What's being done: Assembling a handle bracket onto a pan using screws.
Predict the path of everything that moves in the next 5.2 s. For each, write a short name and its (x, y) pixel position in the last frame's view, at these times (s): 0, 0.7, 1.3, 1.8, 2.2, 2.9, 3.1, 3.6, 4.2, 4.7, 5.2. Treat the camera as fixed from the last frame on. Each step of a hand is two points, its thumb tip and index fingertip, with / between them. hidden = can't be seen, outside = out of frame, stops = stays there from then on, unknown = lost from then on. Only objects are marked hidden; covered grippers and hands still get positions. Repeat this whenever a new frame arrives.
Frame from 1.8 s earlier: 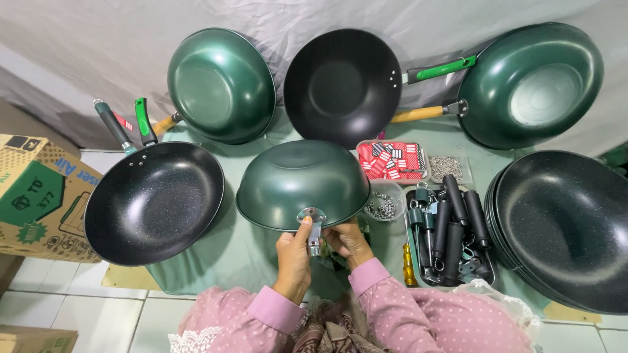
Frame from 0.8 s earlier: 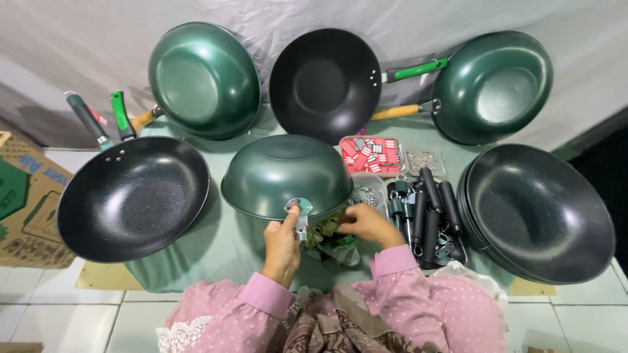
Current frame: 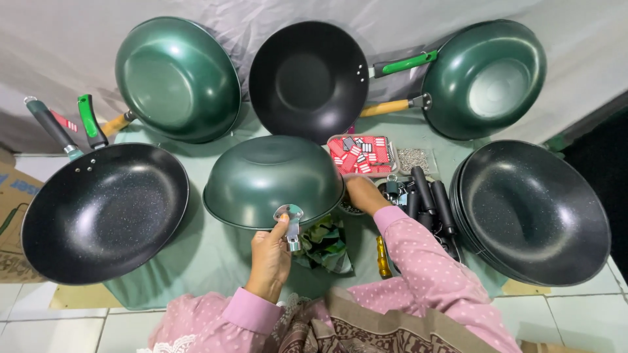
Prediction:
small silver screw: hidden hidden hidden (371, 150) (295, 225) (290, 222) (291, 222) hidden hidden hidden hidden
right hand: (348, 191)/(344, 188) (349, 189)/(347, 187) (350, 192)/(347, 191) (371, 153)/(371, 147) (300, 222)/(295, 220) (295, 219)/(293, 223) (294, 220)/(294, 223) (295, 221)/(293, 225) stops

